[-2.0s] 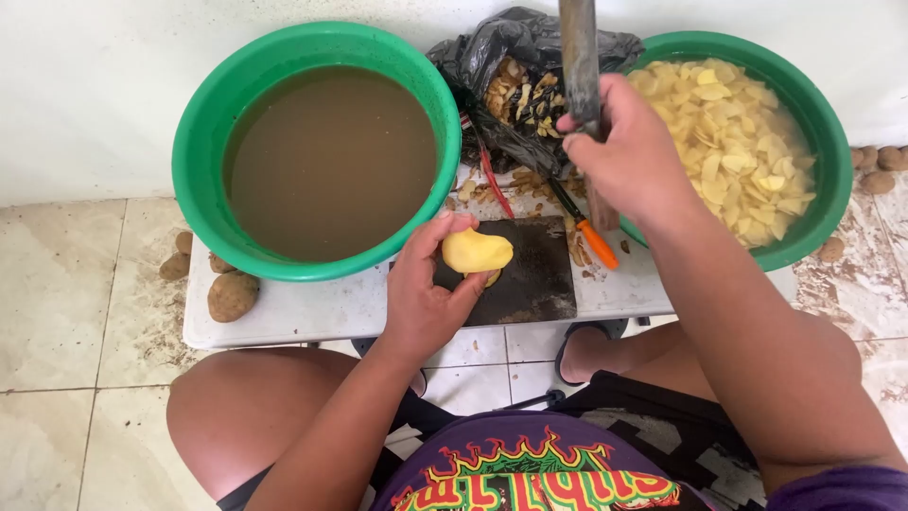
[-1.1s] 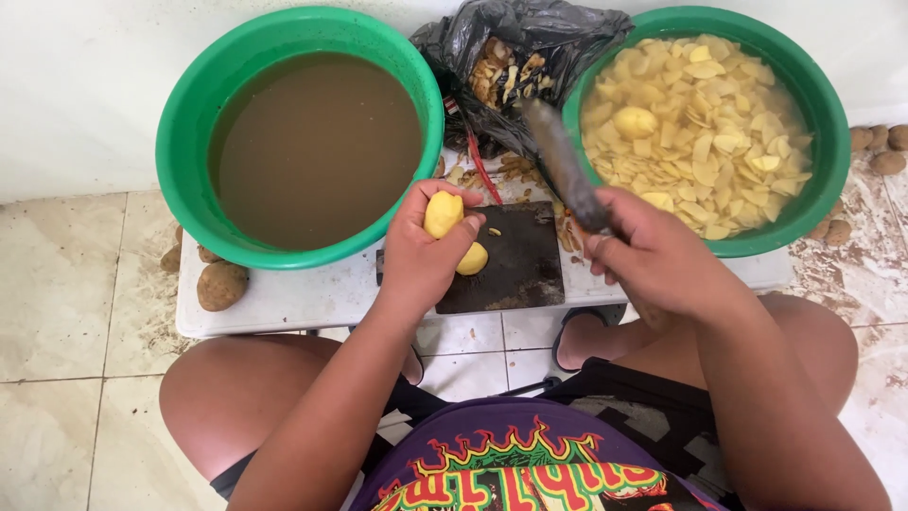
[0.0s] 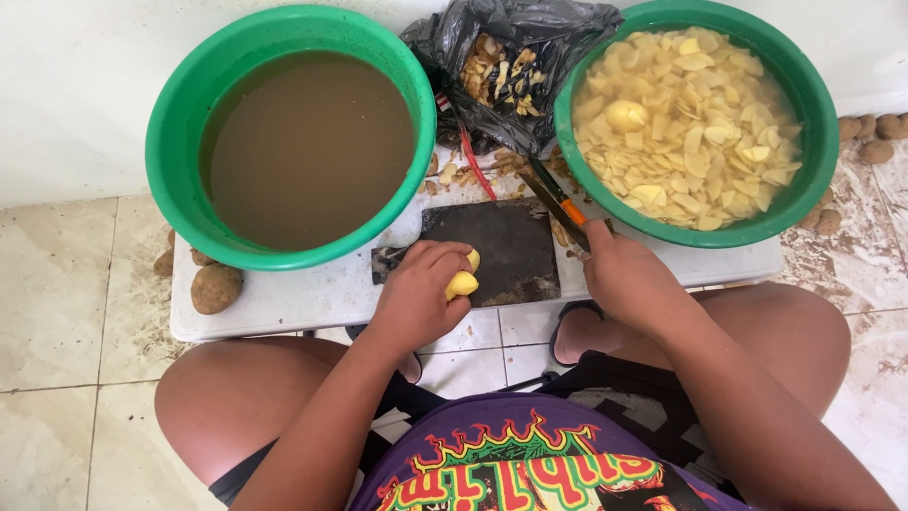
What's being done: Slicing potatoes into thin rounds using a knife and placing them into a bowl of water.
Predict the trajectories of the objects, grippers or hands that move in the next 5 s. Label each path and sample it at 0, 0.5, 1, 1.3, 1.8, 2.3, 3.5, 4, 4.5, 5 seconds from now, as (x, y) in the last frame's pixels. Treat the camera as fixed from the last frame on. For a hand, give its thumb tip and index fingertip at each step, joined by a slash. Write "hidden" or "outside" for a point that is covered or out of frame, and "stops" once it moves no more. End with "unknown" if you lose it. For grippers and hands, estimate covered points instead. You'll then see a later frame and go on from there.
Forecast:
large knife with wooden handle: (570, 227) (565, 217) (570, 219) (564, 221) (510, 266) (505, 263) (493, 269) (494, 271) (494, 276) (496, 280)
oblong peeled potato: (460, 285) (477, 259) (521, 233) (516, 228) stops
left hand: (460, 293)/(466, 273) (495, 261)/(481, 246) (523, 251)/(526, 221) (470, 270)/(467, 223) (479, 261)/(451, 235) (456, 263)/(461, 240) (464, 255)/(458, 240) (466, 266)/(472, 224) (468, 257)/(459, 230) (472, 256)/(461, 231)
right hand: (593, 259)/(592, 244) (581, 249)/(579, 224) (582, 243)/(584, 217) (580, 266)/(575, 223) (526, 310)/(521, 267) (519, 306)/(520, 269) (513, 308)/(518, 284) (513, 310)/(520, 289) (508, 318)/(517, 302) (510, 316)/(518, 302)

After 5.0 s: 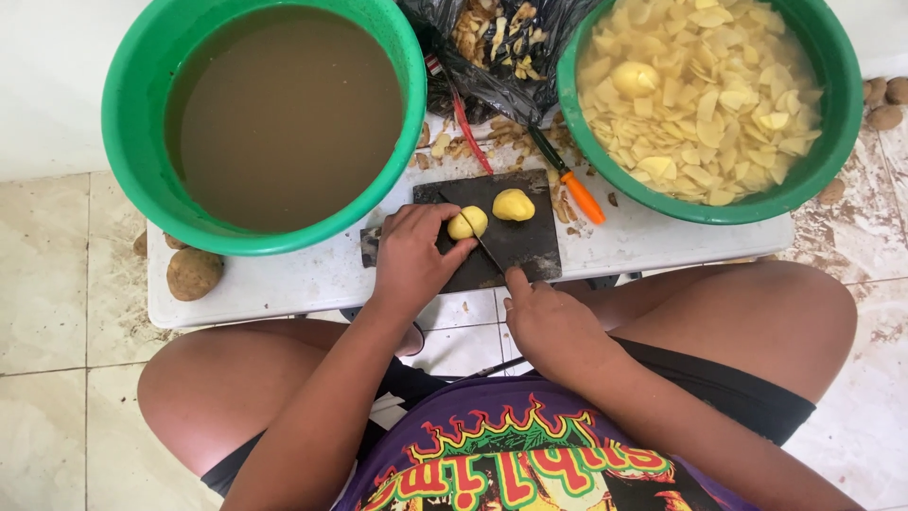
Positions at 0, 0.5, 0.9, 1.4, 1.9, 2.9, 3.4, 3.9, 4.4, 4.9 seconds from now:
small round peeled potato: (465, 223) (449, 231) (452, 255) stops
left hand: (467, 238)/(456, 212) (446, 241)/(460, 226) (456, 267)/(446, 249) (458, 253)/(453, 238) (458, 253)/(452, 242) (459, 254)/(453, 242) (458, 255)/(452, 241) (459, 256)/(452, 241) (460, 258)/(446, 229) (458, 257)/(450, 241)
right hand: (509, 301)/(517, 285) (524, 305)/(527, 287) (526, 301)/(531, 280) (518, 310)/(518, 283) (508, 317)/(507, 292) (510, 315)/(511, 292) (508, 317)/(507, 292) (500, 314)/(500, 296) (513, 316)/(517, 293) (505, 316)/(504, 293)

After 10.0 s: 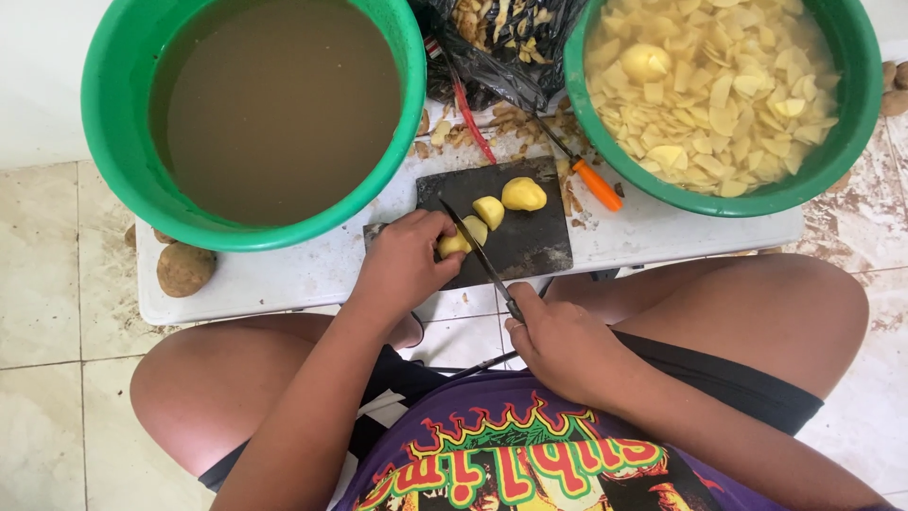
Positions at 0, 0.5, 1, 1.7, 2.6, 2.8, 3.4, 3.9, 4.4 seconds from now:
large knife with wooden handle: (490, 270) (489, 272) (499, 267) (492, 268) (527, 265) (526, 264) (521, 277) (566, 252) (742, 156)
thin potato slices: (475, 230) (475, 230) (475, 230) (475, 230) (475, 230) (475, 230) (475, 228) (514, 165) hidden
left hand: (455, 255)/(449, 236) (455, 255)/(450, 237) (454, 250)/(446, 234) (457, 254)/(442, 230) (469, 248)/(463, 230) (469, 247)/(462, 227) (471, 245)/(467, 229) (462, 240)/(447, 199) (455, 250)/(447, 209)
right hand: (518, 319)/(515, 303) (514, 321)/(516, 311) (519, 313)/(521, 301) (517, 318)/(517, 301) (551, 305)/(551, 293) (553, 307)/(552, 288) (546, 304)/(534, 289) (596, 284)/(554, 268) (743, 200)/(749, 175)

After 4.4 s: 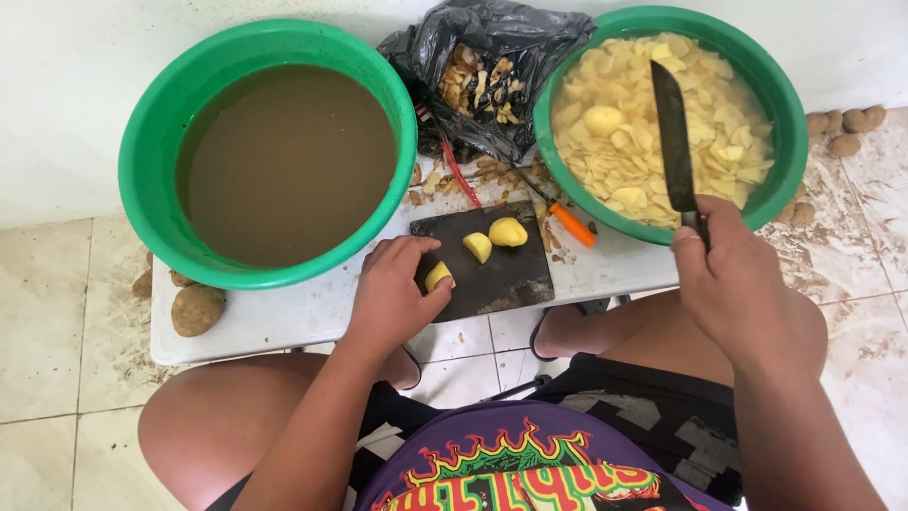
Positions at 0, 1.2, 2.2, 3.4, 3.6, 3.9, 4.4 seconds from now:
large knife with wooden handle: (682, 192) (498, 286) (493, 280) (492, 287) (492, 289) (504, 298) (513, 289)
small round peeled potato: (438, 277) (453, 264) (457, 255) stops
left hand: (445, 282)/(437, 246) (455, 273)/(451, 255) (460, 265)/(456, 249) (462, 263)/(456, 250) (460, 266)/(456, 252) (460, 268)/(455, 251) (452, 265)/(446, 236)
right hand: (687, 228)/(693, 208) (513, 324)/(514, 297) (514, 330)/(502, 293) (514, 331)/(500, 297) (516, 338)/(498, 295) (528, 341)/(514, 302) (539, 345)/(527, 291)

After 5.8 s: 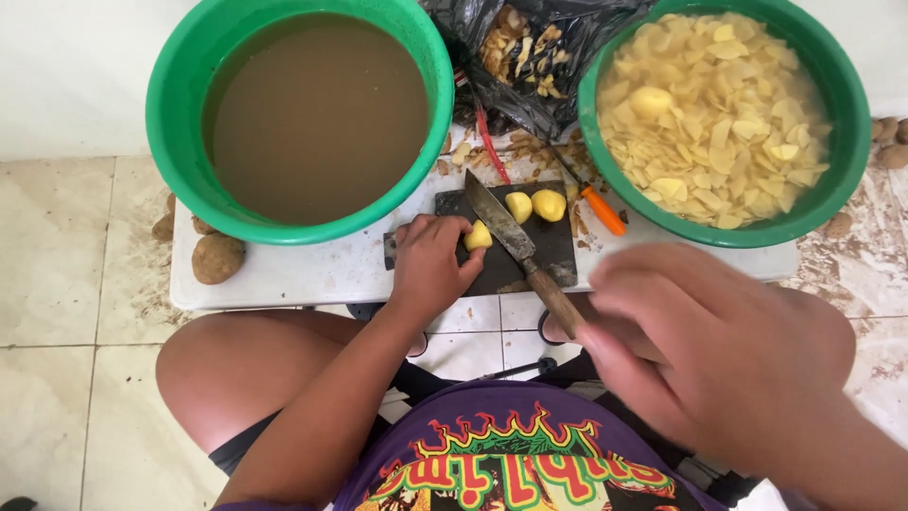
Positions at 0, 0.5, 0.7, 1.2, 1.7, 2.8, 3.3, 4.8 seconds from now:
large knife with wooden handle: (522, 253) (522, 253) (522, 253) (522, 253) (532, 254) (552, 285) (594, 261) (522, 275)
small round peeled potato: (477, 236) (474, 235) (474, 234) (475, 241) (472, 245) (477, 262) (462, 249) (483, 236)
thin potato slice: (503, 230) (503, 230) (503, 230) (503, 230) (503, 230) (502, 227) (553, 169) hidden
left hand: (477, 251)/(466, 236) (479, 248)/(467, 229) (477, 247)/(468, 228) (481, 249)/(475, 228) (479, 255)/(475, 231) (482, 269)/(491, 231) (472, 259)/(465, 226) (480, 246)/(481, 232)

